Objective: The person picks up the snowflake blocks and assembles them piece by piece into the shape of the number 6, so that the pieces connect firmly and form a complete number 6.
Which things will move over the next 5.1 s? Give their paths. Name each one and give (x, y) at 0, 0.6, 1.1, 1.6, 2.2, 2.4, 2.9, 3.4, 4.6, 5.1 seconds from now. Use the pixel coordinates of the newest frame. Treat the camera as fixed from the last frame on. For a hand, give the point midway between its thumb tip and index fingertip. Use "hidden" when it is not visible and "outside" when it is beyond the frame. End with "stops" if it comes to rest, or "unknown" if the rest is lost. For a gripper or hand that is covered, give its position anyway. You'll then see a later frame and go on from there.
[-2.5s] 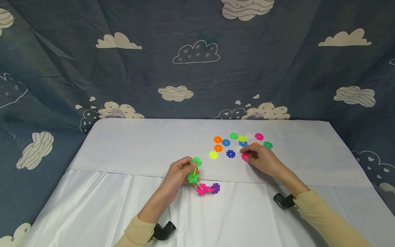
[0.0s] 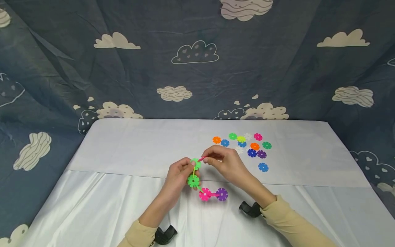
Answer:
light blue snowflake block: (263, 167) (263, 167) (263, 167) (263, 167) (263, 167) (263, 167) (260, 166) (238, 160) (212, 160) (210, 158)
right hand: (209, 159) (206, 161) (219, 160) (244, 164) (267, 166) (267, 166) (263, 166) (242, 159) (217, 158) (214, 157)

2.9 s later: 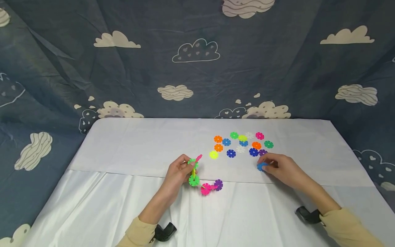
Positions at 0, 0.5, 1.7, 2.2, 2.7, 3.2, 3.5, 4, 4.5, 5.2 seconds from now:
multicolored snowflake block chain: (194, 182) (196, 182) (198, 185) (199, 185) (201, 189) (200, 193) (200, 193) stops
pink snowflake block: (199, 158) (202, 159) (207, 164) (208, 164) (204, 168) (199, 172) stops
light blue snowflake block: (262, 166) (239, 160) (213, 160) (212, 158) (206, 160) (201, 163) stops
yellow snowflake block: (214, 154) (214, 154) (214, 154) (214, 154) (214, 154) (214, 154) (214, 154) (214, 156) (216, 160) (207, 161)
left hand: (200, 164) (203, 165) (207, 169) (208, 169) (209, 162) (208, 166) stops
right hand: (264, 165) (243, 159) (218, 158) (216, 157) (212, 157) (225, 152) (223, 152) (219, 156) (221, 158) (215, 161)

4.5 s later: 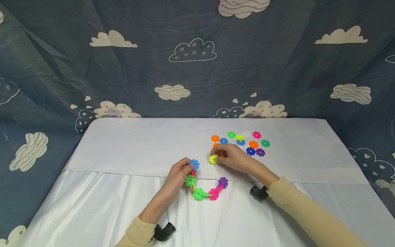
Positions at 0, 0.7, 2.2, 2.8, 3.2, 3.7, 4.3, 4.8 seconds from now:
yellow snowflake block: (214, 159) (204, 160) (202, 162) (202, 162) (202, 163) (202, 162) (204, 163) (207, 165)
purple snowflake block: (260, 152) (260, 152) (260, 152) (260, 152) (260, 152) (260, 153) (250, 153) (229, 158)
right hand: (219, 158) (212, 160) (233, 160) (262, 155) (265, 152) (265, 153) (255, 154) (234, 158)

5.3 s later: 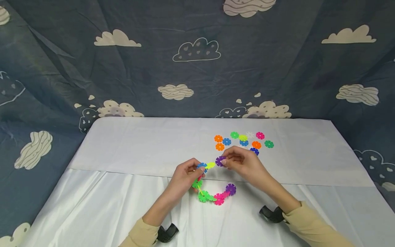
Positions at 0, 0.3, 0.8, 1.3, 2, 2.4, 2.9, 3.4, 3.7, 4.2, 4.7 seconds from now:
pink snowflake block: (200, 178) (201, 179) (200, 176) (197, 186) (196, 187) (195, 186) (195, 186) (195, 186) stops
light blue snowflake block: (202, 167) (203, 169) (200, 166) (197, 179) (195, 179) (194, 179) (194, 178) (193, 178) (193, 178) stops
yellow snowflake block: (210, 165) (211, 168) (208, 164) (201, 171) (198, 172) stops
purple snowflake block: (220, 161) (217, 164) (214, 159) (207, 163) (202, 164) stops
dark blue snowflake block: (255, 151) (255, 151) (255, 151) (255, 151) (255, 151) (255, 151) (254, 152) (251, 153) (243, 152) (226, 157) (212, 162)
right hand: (227, 161) (224, 164) (221, 159) (214, 162) (245, 152) (260, 147) (258, 152) (256, 151) (249, 152) (232, 157) (219, 163)

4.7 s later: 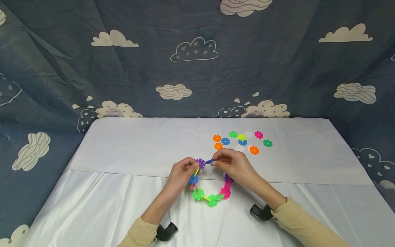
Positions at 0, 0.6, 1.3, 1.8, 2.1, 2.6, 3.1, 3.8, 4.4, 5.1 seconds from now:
multicolored snowflake block chain: (199, 195) (203, 195) (202, 195) (201, 195) (201, 195) (201, 195) (201, 195) (201, 197) (203, 196) (205, 202)
pink snowflake block: (196, 188) (199, 189) (197, 189) (196, 189) (197, 189) (197, 189) (197, 189) (197, 190) (199, 190) (199, 199)
light blue snowflake block: (194, 180) (195, 182) (193, 181) (192, 182) (192, 182) (193, 182) (194, 182) (194, 184) (196, 184) (193, 194)
yellow snowflake block: (197, 172) (196, 174) (195, 174) (194, 174) (194, 175) (195, 174) (195, 176) (196, 178) (197, 178) (192, 185)
purple snowflake block: (201, 164) (199, 165) (197, 165) (197, 165) (197, 165) (197, 165) (199, 165) (199, 167) (199, 167) (195, 177)
dark blue snowflake block: (210, 161) (205, 162) (204, 162) (203, 162) (203, 162) (204, 162) (206, 163) (207, 165) (205, 166) (199, 171)
orange snowflake block: (254, 150) (254, 150) (254, 150) (254, 150) (254, 151) (253, 150) (240, 152) (215, 166) (212, 168) (203, 165)
right hand: (218, 163) (212, 163) (240, 151) (258, 147) (258, 149) (259, 149) (246, 151) (222, 162) (217, 161) (229, 151)

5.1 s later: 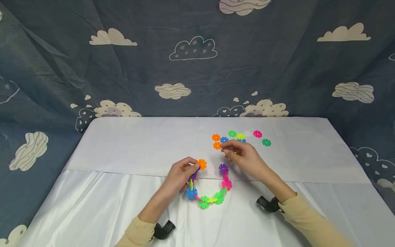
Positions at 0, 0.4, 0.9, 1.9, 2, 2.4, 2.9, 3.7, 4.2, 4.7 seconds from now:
white snowflake block: hidden hidden (249, 147) (247, 152) (244, 151) (232, 156) (218, 162) (208, 163) stops
right hand: (228, 150) (247, 144) (250, 146) (252, 151) (249, 151) (236, 155) (222, 162) (214, 166) (219, 160) (243, 147)

